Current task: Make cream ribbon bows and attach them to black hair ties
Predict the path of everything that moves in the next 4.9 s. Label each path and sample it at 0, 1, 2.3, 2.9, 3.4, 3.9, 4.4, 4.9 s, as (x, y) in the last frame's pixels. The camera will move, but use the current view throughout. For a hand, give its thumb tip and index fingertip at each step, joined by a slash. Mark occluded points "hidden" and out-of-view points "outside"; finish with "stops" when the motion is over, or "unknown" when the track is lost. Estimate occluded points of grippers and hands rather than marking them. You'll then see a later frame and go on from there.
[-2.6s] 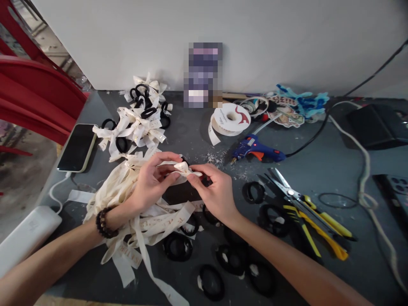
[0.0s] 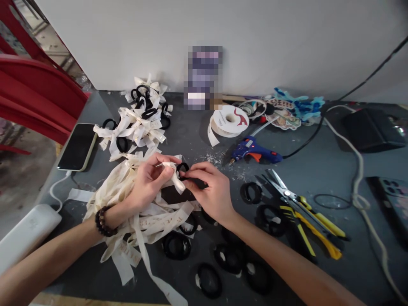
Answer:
cream printed ribbon strip: hidden hidden (183, 181) (186, 175) (178, 172) (186, 168) (189, 182) (184, 184)
left hand: (175, 165)/(173, 168) (104, 180)/(103, 178) (156, 205)/(155, 208) (186, 201)/(195, 165) (153, 160)/(145, 168) (148, 163)/(147, 162) (156, 167)/(160, 173) (172, 189)/(172, 195)
right hand: (184, 178)/(181, 176) (148, 180)/(142, 181) (198, 172)/(205, 180) (194, 186)/(204, 189) (195, 179)/(194, 176) (212, 164)/(204, 166) (200, 179)/(197, 184) (193, 186)/(190, 191)

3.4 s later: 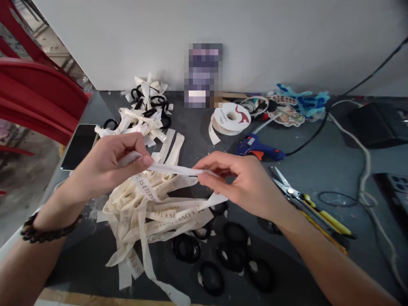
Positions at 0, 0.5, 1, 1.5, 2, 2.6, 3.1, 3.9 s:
cream printed ribbon strip: (178, 170) (186, 166) (189, 180) (185, 182) (182, 182) (186, 177) (187, 181) (192, 171)
left hand: (154, 159)/(145, 167) (149, 162)/(148, 161) (157, 166)/(160, 172) (173, 187)/(173, 193) (154, 180)/(151, 185) (144, 172)/(144, 178) (136, 180)/(136, 189) (132, 164)/(136, 170)
right hand: (196, 177)/(194, 174) (212, 162)/(205, 164) (200, 177)/(198, 182) (194, 184)/(192, 189) (202, 184)/(204, 187) (216, 180)/(222, 186) (224, 183)/(232, 188) (226, 174)/(232, 179)

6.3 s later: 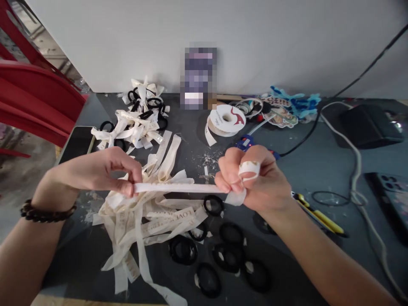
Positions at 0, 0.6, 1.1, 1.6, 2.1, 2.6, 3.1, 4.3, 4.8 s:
cream printed ribbon strip: (184, 188) (182, 184) (181, 187) (179, 202) (178, 179) (177, 176) (178, 179) (181, 179) (177, 175)
left hand: (137, 194)/(133, 201) (135, 187)/(136, 193) (157, 195)/(155, 203) (157, 195)/(145, 197) (176, 176)/(172, 173) (181, 183)/(179, 170) (182, 182)/(173, 180) (182, 183)/(175, 183) (179, 175)/(172, 175)
right hand: (242, 182)/(247, 179) (227, 173)/(232, 169) (200, 184)/(202, 179) (196, 194)/(198, 188) (179, 178)/(183, 176) (176, 180)/(188, 170) (176, 180)/(179, 179) (184, 171)/(185, 170) (180, 175)/(177, 176)

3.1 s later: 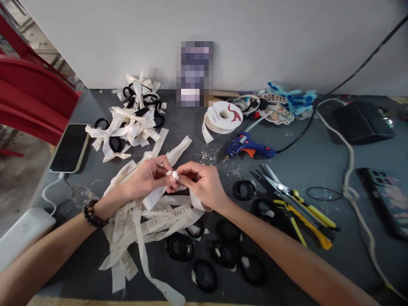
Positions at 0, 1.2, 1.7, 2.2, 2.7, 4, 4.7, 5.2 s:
cream printed ribbon strip: (175, 177) (178, 178) (174, 173) (174, 175) (173, 176) (177, 168) (186, 167) (195, 151)
left hand: (179, 180)/(169, 178) (179, 181)/(171, 181) (176, 173)/(169, 173) (175, 173)/(170, 173) (173, 168)/(164, 172) (172, 172)/(164, 172) (169, 181)/(172, 178) (158, 160)/(157, 175)
right hand: (172, 178)/(176, 177) (181, 169)/(182, 168) (177, 173)/(174, 174) (178, 174)/(177, 182) (172, 182)/(172, 172) (190, 163)/(191, 167) (196, 154)/(198, 163) (206, 148)/(206, 155)

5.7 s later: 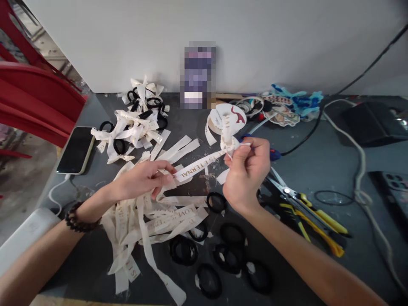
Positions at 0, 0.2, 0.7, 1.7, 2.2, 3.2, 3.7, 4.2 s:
cream printed ribbon strip: (226, 148) (224, 148) (216, 154) (179, 174) (186, 178) (183, 179) (181, 185) (192, 202)
left hand: (176, 176)/(179, 176) (170, 177)/(173, 183) (161, 165)/(168, 150) (174, 171)/(173, 172) (177, 181)/(177, 189) (187, 178)/(184, 182) (188, 182)/(185, 187) (199, 204)/(191, 209)
right hand: (245, 142)/(240, 149) (241, 142)/(236, 149) (231, 147)/(229, 154) (192, 167)/(194, 173) (201, 158)/(201, 170) (198, 160)/(199, 171) (192, 163)/(188, 161) (184, 172)/(191, 184)

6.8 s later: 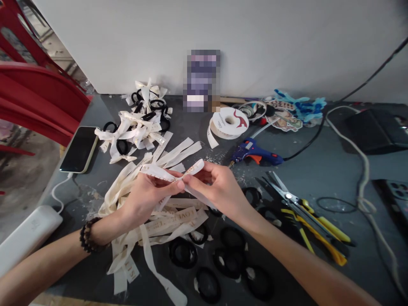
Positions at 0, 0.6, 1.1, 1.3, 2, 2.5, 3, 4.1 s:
cream printed ribbon strip: (180, 178) (182, 183) (190, 199) (190, 200) (183, 185) (179, 180) (180, 177) (184, 183)
left hand: (191, 183)/(186, 181) (189, 183)/(186, 182) (199, 207)/(187, 215) (200, 211)/(187, 217) (189, 184)/(185, 184) (184, 178)/(181, 176) (177, 173)/(183, 170) (168, 182)/(180, 167)
right hand: (182, 178)/(184, 180) (191, 176)/(193, 173) (183, 185)/(191, 194) (181, 182)/(188, 190) (189, 181)/(190, 186) (189, 178)/(189, 164) (192, 169)/(190, 171) (196, 181)/(189, 175)

